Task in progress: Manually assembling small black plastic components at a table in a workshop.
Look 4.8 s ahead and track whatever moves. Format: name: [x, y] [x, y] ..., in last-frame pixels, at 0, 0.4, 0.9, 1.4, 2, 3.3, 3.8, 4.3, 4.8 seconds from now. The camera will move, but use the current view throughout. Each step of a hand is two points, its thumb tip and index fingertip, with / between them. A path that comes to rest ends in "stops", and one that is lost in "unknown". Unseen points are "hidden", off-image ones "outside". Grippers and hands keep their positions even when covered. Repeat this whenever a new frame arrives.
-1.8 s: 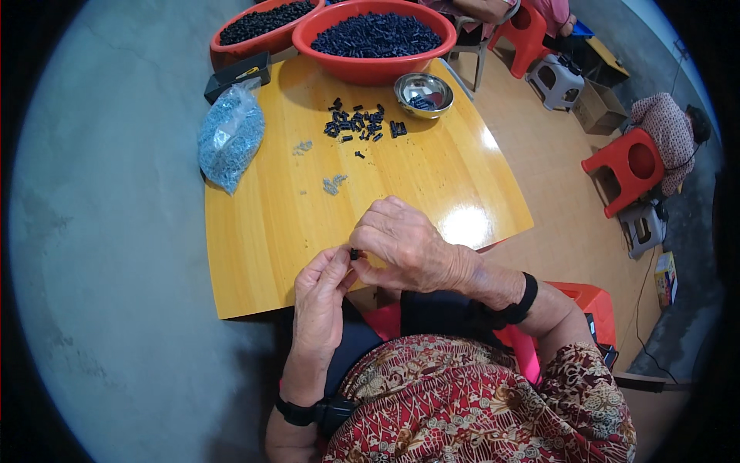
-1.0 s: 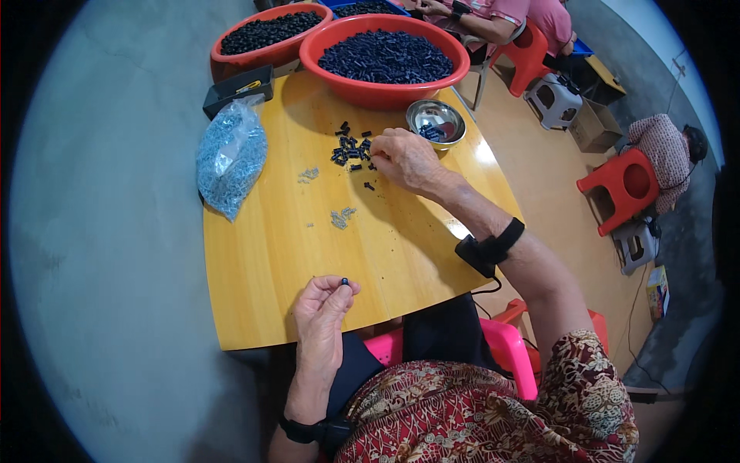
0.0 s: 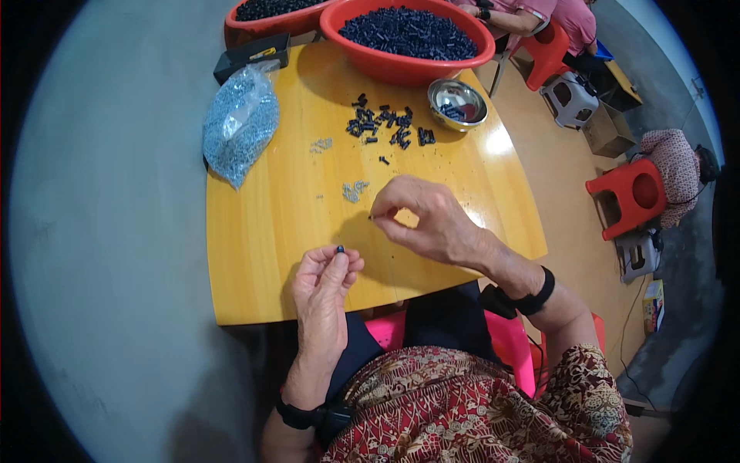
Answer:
small black plastic tube: [340, 249] [368, 260] [366, 262] [370, 267] [379, 272] [385, 277] [383, 275] [388, 274] [396, 272]
small black plastic plunger: [370, 216] [374, 240] [379, 271] [382, 272] [395, 264] [391, 276] [386, 268] [388, 268] [398, 269]
left hand: [339, 257]/[339, 250] [367, 268]/[362, 257] [366, 272]/[359, 261] [367, 278]/[361, 268] [370, 281]/[374, 269] [374, 280]/[389, 275] [370, 275]/[383, 271] [375, 273]/[387, 270] [388, 277]/[398, 274]
right hand: [385, 217]/[388, 210] [390, 273]/[387, 266] [391, 281]/[392, 267] [391, 279]/[389, 269] [409, 269]/[409, 258] [405, 281]/[409, 273] [397, 282]/[394, 260] [395, 282]/[394, 262] [404, 279]/[407, 264]

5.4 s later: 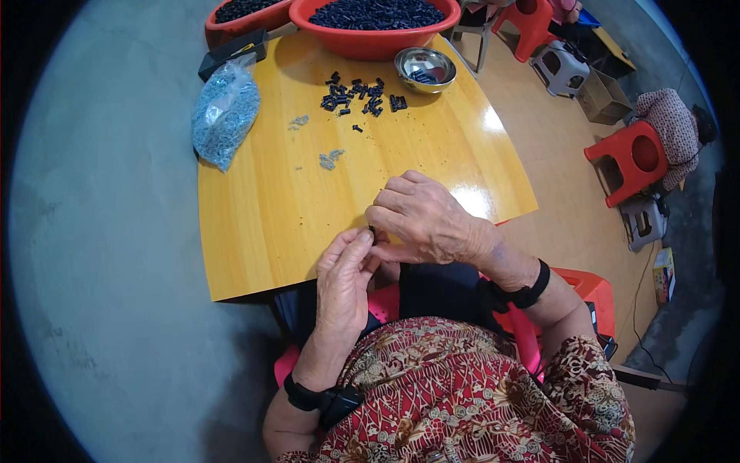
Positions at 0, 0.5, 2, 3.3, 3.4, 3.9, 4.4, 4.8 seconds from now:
left hand: [361, 234]/[372, 230] [371, 237]/[384, 240] [375, 238]/[387, 238] [374, 245]/[382, 248] [371, 240]/[378, 238] [347, 231]/[382, 223] [344, 220]/[357, 217] [376, 229]/[374, 218]
right hand: [382, 248]/[387, 224] [390, 253]/[401, 228] [385, 250]/[399, 227] [385, 255]/[396, 239] [380, 255]/[396, 237] [360, 278]/[367, 250] [377, 230]/[385, 218] [386, 231]/[387, 216]

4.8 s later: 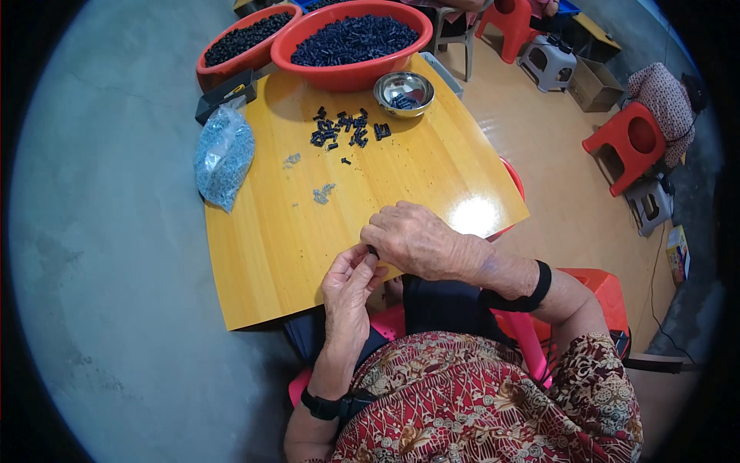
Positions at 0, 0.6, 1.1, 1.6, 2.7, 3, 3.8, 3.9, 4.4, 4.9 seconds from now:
small black plastic tube: [372, 251] [367, 247] hidden hidden hidden hidden hidden hidden hidden [397, 316]
left hand: [369, 255]/[368, 244] [370, 253]/[365, 245] [382, 288]/[379, 281] [385, 303]/[395, 307] [431, 336]/[420, 303] [414, 320]/[422, 307] [411, 323]/[421, 314] [409, 327]/[418, 310] [400, 311]/[415, 310] [365, 300]/[370, 285]
right hand: [379, 256]/[378, 242] [377, 230]/[383, 245] [388, 293]/[395, 297] [397, 323]/[402, 301] [405, 361]/[402, 350] [404, 364]/[401, 348] [406, 367]/[399, 350] [404, 366]/[401, 350] [396, 358]/[400, 340] [391, 330]/[404, 315]

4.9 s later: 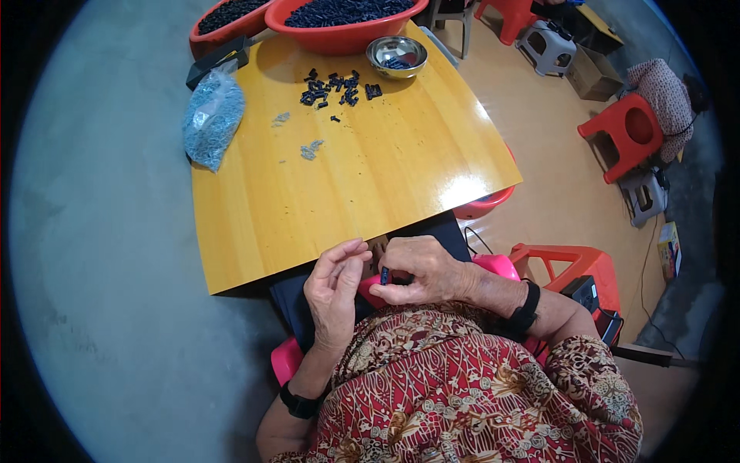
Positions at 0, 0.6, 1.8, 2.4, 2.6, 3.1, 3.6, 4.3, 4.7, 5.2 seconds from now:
small black plastic tube: [384, 275] [392, 264] hidden [369, 262] [367, 257] [367, 243] [367, 249] hidden hidden hidden
left hand: [350, 257]/[356, 243] [392, 269]/[389, 254] [405, 295]/[415, 296] [321, 238]/[365, 234] [315, 231]/[358, 226] [362, 246]/[361, 241] [357, 251]/[357, 248] [344, 231]/[352, 226] [329, 238]/[338, 232] [330, 239]/[338, 234]
right hand: [377, 291]/[391, 274] [383, 286]/[391, 274] [385, 253]/[380, 244] [384, 263]/[378, 252] [381, 260]/[373, 248] [377, 249]/[368, 234] [383, 250]/[378, 241] [415, 58]/[410, 51] [409, 65]/[402, 61] [365, 92]/[361, 90]

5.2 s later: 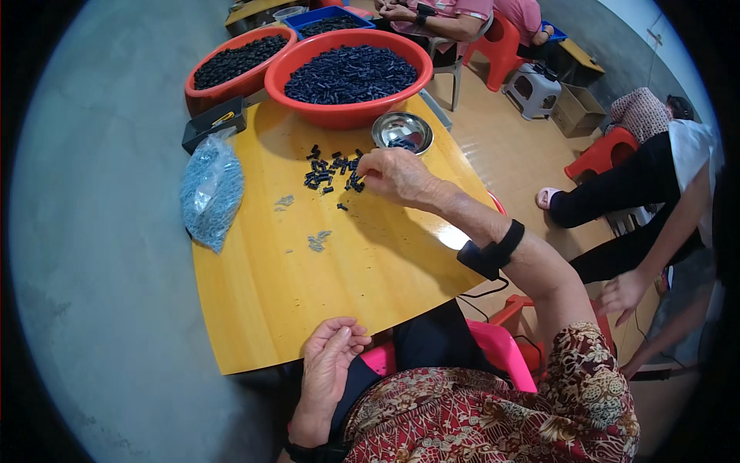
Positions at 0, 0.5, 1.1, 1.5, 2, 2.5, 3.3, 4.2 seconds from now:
small black plastic tube: hidden hidden [326, 295] [331, 308] [332, 310] [326, 307] hidden [327, 310]
left hand: [343, 330]/[351, 322] [347, 330]/[355, 323] [317, 302]/[322, 289] [321, 313]/[325, 302] [330, 317]/[329, 304] [321, 312]/[323, 304] unknown
right hand: [370, 176]/[365, 172] [331, 191]/[331, 188] [338, 298]/[329, 287] [342, 311]/[336, 301] [344, 313]/[343, 312] [345, 247]/[341, 242] [338, 207]/[337, 205] [293, 197]/[295, 195]

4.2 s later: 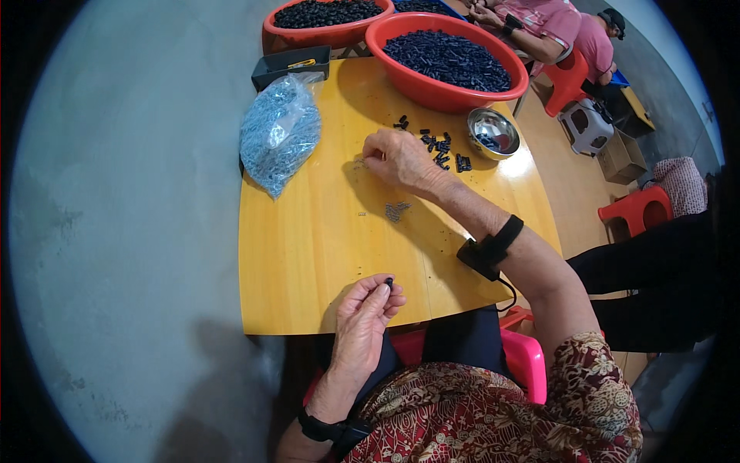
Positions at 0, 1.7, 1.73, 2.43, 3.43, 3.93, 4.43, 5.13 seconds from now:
small black plastic tube: [388, 282] [398, 301] stops
left hand: [381, 289]/[386, 279] [394, 308]/[391, 294] [396, 309]/[392, 294] [397, 310]/[396, 300] [394, 304]/[393, 297] [394, 304]/[399, 295] [392, 303]/[397, 295] [397, 307]/[407, 298]
right hand: [372, 161]/[372, 159] [421, 295]/[418, 287] [422, 295]/[420, 288] [424, 303]/[417, 299] [409, 308]/[413, 304] [414, 305]/[415, 291] [414, 312]/[413, 295] [416, 316]/[419, 306]

